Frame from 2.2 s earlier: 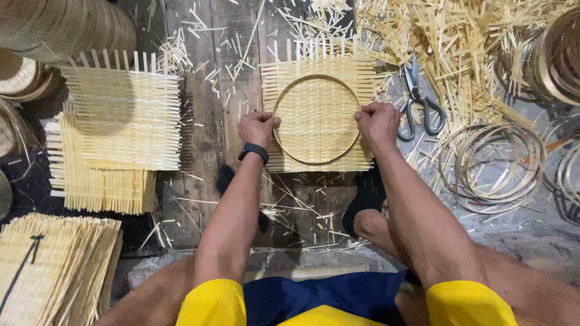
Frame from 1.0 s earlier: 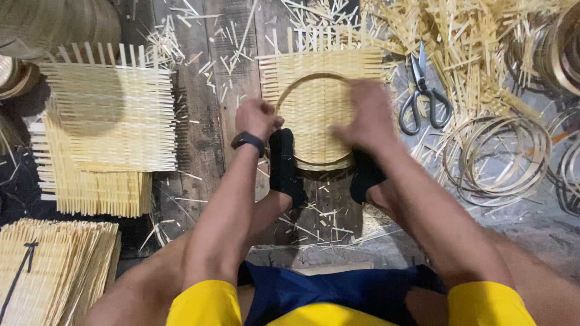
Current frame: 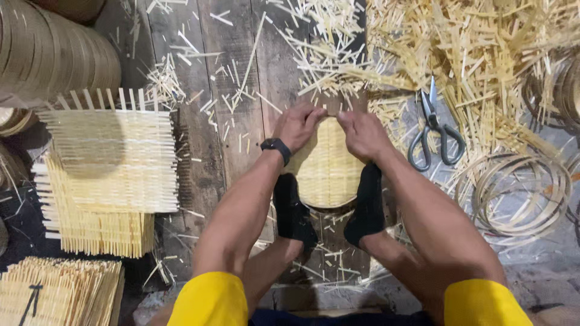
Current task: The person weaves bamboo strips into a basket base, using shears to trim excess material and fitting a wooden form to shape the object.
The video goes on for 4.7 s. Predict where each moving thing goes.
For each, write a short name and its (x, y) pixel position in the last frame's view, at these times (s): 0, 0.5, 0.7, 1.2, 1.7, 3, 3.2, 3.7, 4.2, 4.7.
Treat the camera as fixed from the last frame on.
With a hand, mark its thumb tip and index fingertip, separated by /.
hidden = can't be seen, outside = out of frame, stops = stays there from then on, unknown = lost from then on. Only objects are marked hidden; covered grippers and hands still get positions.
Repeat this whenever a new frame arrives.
woven bamboo mat: (326, 163) (326, 161) (327, 161) (321, 162) (323, 153) (320, 164) (319, 166) (324, 170) (317, 177) (311, 170)
round wooden form with handle: hidden hidden hidden hidden (326, 158) (320, 165) (321, 167) (328, 172) (321, 178) (317, 173)
large metal shears: (432, 126) (432, 126) (432, 126) (432, 126) (432, 126) (372, 152) (379, 150) (369, 146) (363, 149) (360, 148)
left hand: (323, 112)/(319, 115) (324, 110)/(310, 122) (321, 109)/(310, 119) (311, 110)/(302, 114) (322, 192)/(320, 188) (344, 175)/(317, 139) (344, 182)/(324, 142) (338, 196)/(341, 152) (326, 202)/(341, 160) (339, 181)/(320, 156)
right hand: (340, 112)/(347, 114) (349, 113)/(351, 129) (349, 113)/(349, 127) (353, 113)/(352, 116) (450, 166)/(458, 164) (388, 170)/(400, 161) (391, 162)/(405, 153) (379, 159)/(395, 152) (377, 161)/(387, 151) (379, 159)/(390, 150)

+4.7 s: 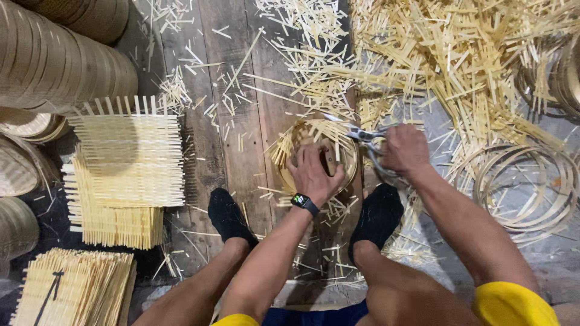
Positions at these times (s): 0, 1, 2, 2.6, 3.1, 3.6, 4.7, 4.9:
woven bamboo mat: (315, 158) (306, 158) (322, 162) (319, 163) (322, 166) (325, 166) (325, 171) (327, 171)
thin bamboo hoop: hidden (307, 160) (322, 165) (319, 164) (322, 166) (325, 166) stops
round wooden form with handle: (318, 159) (307, 160) (323, 165) (321, 166) (323, 167) stops
large metal shears: (364, 136) (375, 138) (362, 138) (371, 138) (369, 139) (438, 120) (432, 117) (432, 117)
left hand: (341, 167)/(320, 143) (327, 159)/(281, 142) (330, 180)/(328, 135) (342, 177)/(323, 138) (334, 191)/(342, 155) (312, 141)/(309, 130) (291, 165)/(288, 164) (293, 163)/(289, 162)
right hand: (384, 146)/(396, 137) (383, 154)/(406, 143) (378, 151)/(395, 139) (392, 144)/(401, 139) (383, 152)/(399, 138) (422, 146)/(443, 131) (361, 171)/(364, 171) (362, 168)/(365, 169)

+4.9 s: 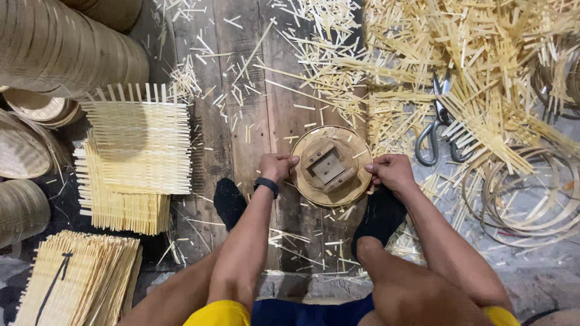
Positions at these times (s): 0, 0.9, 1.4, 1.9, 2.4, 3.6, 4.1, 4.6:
woven bamboo mat: (331, 167) (343, 142) (350, 138) (312, 148) (290, 149) outside stops
thin bamboo hoop: (331, 167) (344, 143) (352, 138) (315, 147) (294, 150) hidden hidden hidden
round wooden form with handle: (330, 167) (349, 151) (354, 148) (356, 158) (395, 157) (319, 143) stops
woven bamboo mat: (139, 143) (139, 143) (139, 143) (139, 143) (139, 143) (126, 152) (135, 159) (265, 116)
left hand: (297, 158)/(294, 157) (321, 170)/(312, 157) (328, 147)/(331, 133) (274, 138)/(279, 136) (265, 159)/(267, 159) (181, 169)/(169, 158) (164, 187)/(159, 215) (271, 180)/(272, 156)
right hand: (366, 165)/(370, 166) (360, 156)/(353, 152) (359, 157)/(345, 153) (381, 164)/(358, 149) (421, 158)/(398, 145) (365, 163)/(360, 166) (372, 168)/(364, 171) (401, 137)/(377, 141)

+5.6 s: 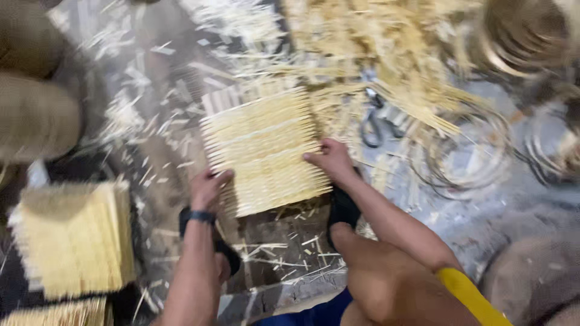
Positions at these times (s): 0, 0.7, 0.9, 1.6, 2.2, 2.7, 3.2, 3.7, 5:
thin bamboo hoop: hidden (498, 155) (473, 170) (314, 262) (247, 169) (255, 194) (268, 163) (268, 157) (274, 172)
left hand: (230, 174)/(227, 169) (210, 151)/(192, 142) (300, 136)/(296, 116) (226, 151)/(262, 184) (147, 157)/(170, 158) (184, 150)/(188, 171) (223, 169)/(220, 166) (230, 168)/(223, 164) (236, 180)/(230, 177)
right hand: (307, 158)/(314, 152) (454, 160)/(456, 160) (392, 158)/(394, 152) (255, 218)/(256, 208) (313, 106)/(294, 123) (287, 137)/(291, 155) (304, 144)/(306, 136) (305, 142)/(308, 134) (302, 159)/(313, 147)

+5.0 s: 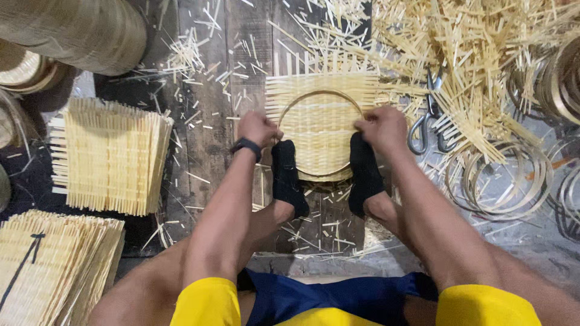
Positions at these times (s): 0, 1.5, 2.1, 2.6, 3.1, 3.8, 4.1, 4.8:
round wooden form with handle: hidden hidden hidden hidden (299, 128) (319, 127) stops
large metal shears: (432, 109) (432, 109) (432, 109) (432, 109) (432, 109) (409, 167) (392, 128) (374, 109)
woven bamboo mat: (322, 122) (322, 107) (321, 113) (324, 116) (313, 125) (331, 118) (333, 114) (340, 116)
thin bamboo hoop: (320, 133) (317, 122) (316, 127) (314, 117) (299, 129) (318, 128) stops
left hand: (279, 133)/(273, 129) (317, 71)/(306, 83) (304, 73)/(301, 86) (318, 94)/(302, 88) (271, 164)/(273, 138) (333, 142)/(314, 96) (347, 130)/(305, 99) (341, 139)/(320, 99)
right hand: (355, 125)/(367, 118) (341, 70)/(342, 95) (339, 75)/(342, 96) (477, 71)/(490, 76) (406, 137)/(431, 125) (401, 189)/(402, 184) (385, 145)/(403, 126) (377, 126)/(392, 116)

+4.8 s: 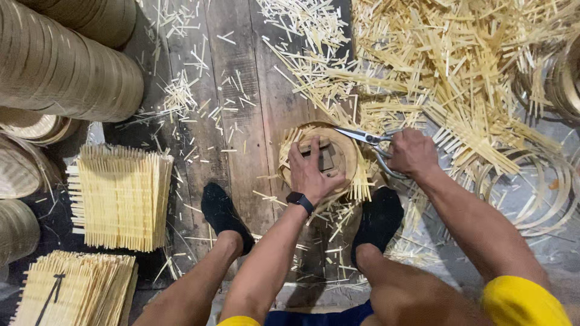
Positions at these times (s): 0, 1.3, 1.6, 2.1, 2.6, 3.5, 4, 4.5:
large metal shears: (373, 140) (374, 139) (360, 137) (369, 139) (375, 139) (368, 136) (359, 137) (369, 140)
left hand: (341, 173)/(315, 136) (340, 177)/(324, 138) (346, 159)/(318, 139) (336, 177)/(329, 146) (337, 174)/(314, 144) (331, 191)/(330, 142) (344, 171)/(317, 140) (332, 189)/(332, 149)
right hand: (382, 155)/(398, 141) (388, 146)/(398, 138) (374, 150)/(392, 138) (383, 143)/(394, 143) (392, 150)/(400, 148) (379, 148)/(399, 137) (376, 143)/(390, 137) (379, 149)/(398, 139)

